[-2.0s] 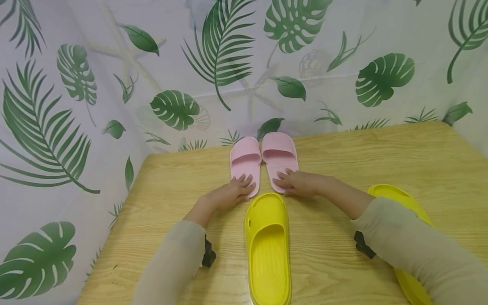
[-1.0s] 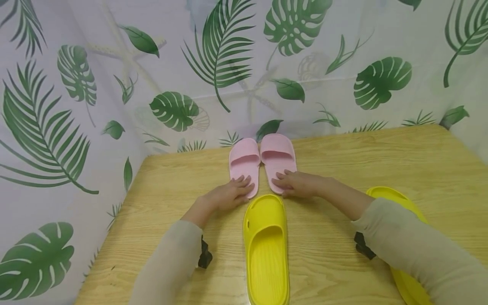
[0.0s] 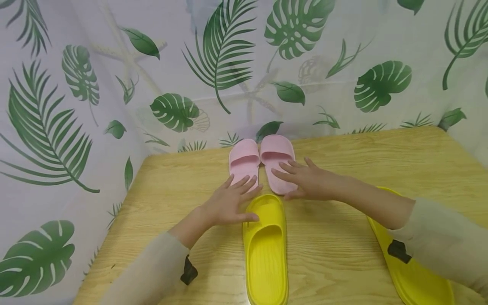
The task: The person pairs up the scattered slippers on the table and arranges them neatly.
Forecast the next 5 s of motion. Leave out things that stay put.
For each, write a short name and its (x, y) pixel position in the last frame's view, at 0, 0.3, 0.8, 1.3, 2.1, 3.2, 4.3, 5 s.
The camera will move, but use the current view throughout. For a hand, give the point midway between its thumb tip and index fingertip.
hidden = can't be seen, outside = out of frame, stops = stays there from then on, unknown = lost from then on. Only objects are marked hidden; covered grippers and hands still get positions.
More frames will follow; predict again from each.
left hand: (267, 196) (269, 201) (280, 227) (283, 248) (282, 274) (279, 277) (280, 281) (281, 284)
right hand: (284, 181) (289, 183) (299, 191) (309, 209) (346, 231) (399, 267) (399, 283) (400, 283)

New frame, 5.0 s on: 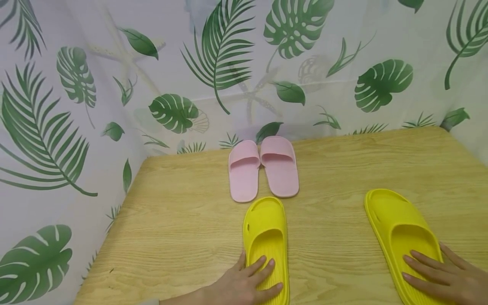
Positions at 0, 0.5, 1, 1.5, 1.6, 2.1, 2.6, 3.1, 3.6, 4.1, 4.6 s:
yellow slipper: (266, 252) (270, 252) (276, 253) (281, 252) (282, 252) (287, 252) (291, 250) (298, 249) (302, 248) (308, 246) (314, 243)
yellow slipper: (407, 246) (407, 243) (406, 242) (404, 241) (405, 241) (403, 240) (402, 239) (402, 239) stops
left hand: (281, 288) (285, 290) (290, 291) (293, 290) (293, 290) (297, 290) (302, 288) (306, 286) (310, 284) (316, 282) (323, 280)
right hand: (405, 286) (403, 284) (401, 283) (401, 280) (401, 280) (398, 276) (397, 273) (397, 272) (397, 272) (395, 271) (394, 268)

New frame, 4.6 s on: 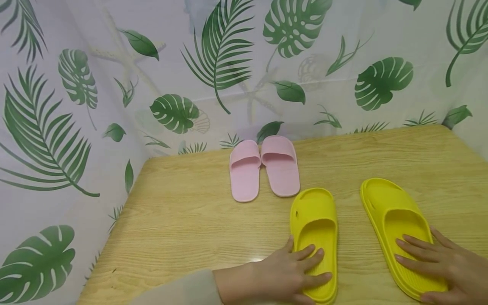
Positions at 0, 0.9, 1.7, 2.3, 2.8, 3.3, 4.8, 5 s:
yellow slipper: (315, 241) (323, 236) (327, 232) (329, 229) (331, 225) (333, 224) (335, 216) (335, 215)
yellow slipper: (401, 234) (399, 229) (397, 226) (394, 224) (393, 220) (391, 219) (386, 211) (386, 211)
left hand: (324, 278) (336, 274) unknown
right hand: (396, 266) (396, 261) (394, 258) (393, 254) (393, 250) (392, 248) (386, 240) (386, 239)

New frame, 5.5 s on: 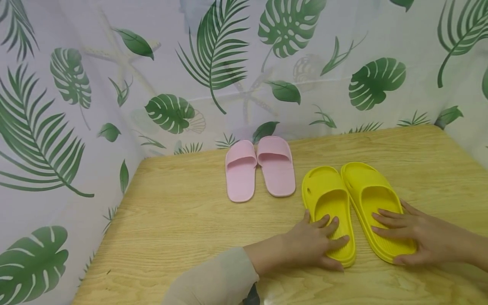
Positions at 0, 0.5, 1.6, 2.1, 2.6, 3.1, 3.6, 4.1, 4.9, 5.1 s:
yellow slipper: (329, 212) (328, 210) hidden (328, 201) (328, 201) (328, 201) (327, 199) (327, 196) (326, 191) (326, 190)
yellow slipper: (377, 209) (376, 206) (374, 199) (374, 198) (374, 198) (374, 197) (373, 195) (372, 192) (371, 187) (370, 186)
right hand: (377, 236) (376, 234) (374, 225) (374, 225) (374, 228) (373, 228) (373, 226) (372, 223) (370, 216) (370, 214)

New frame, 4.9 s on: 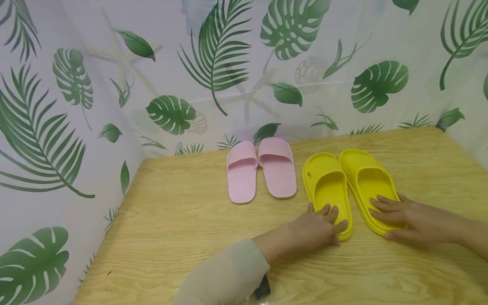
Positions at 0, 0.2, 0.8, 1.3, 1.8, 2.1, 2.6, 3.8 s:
yellow slipper: (327, 193) (327, 192) (327, 188) (326, 184) (325, 179) (325, 177) (324, 173) hidden
yellow slipper: (372, 190) (372, 188) (370, 185) (369, 181) (367, 177) (366, 175) (364, 171) (361, 164)
right hand: (371, 218) (371, 216) (370, 212) (369, 208) (369, 203) (368, 200) (367, 197) (362, 190)

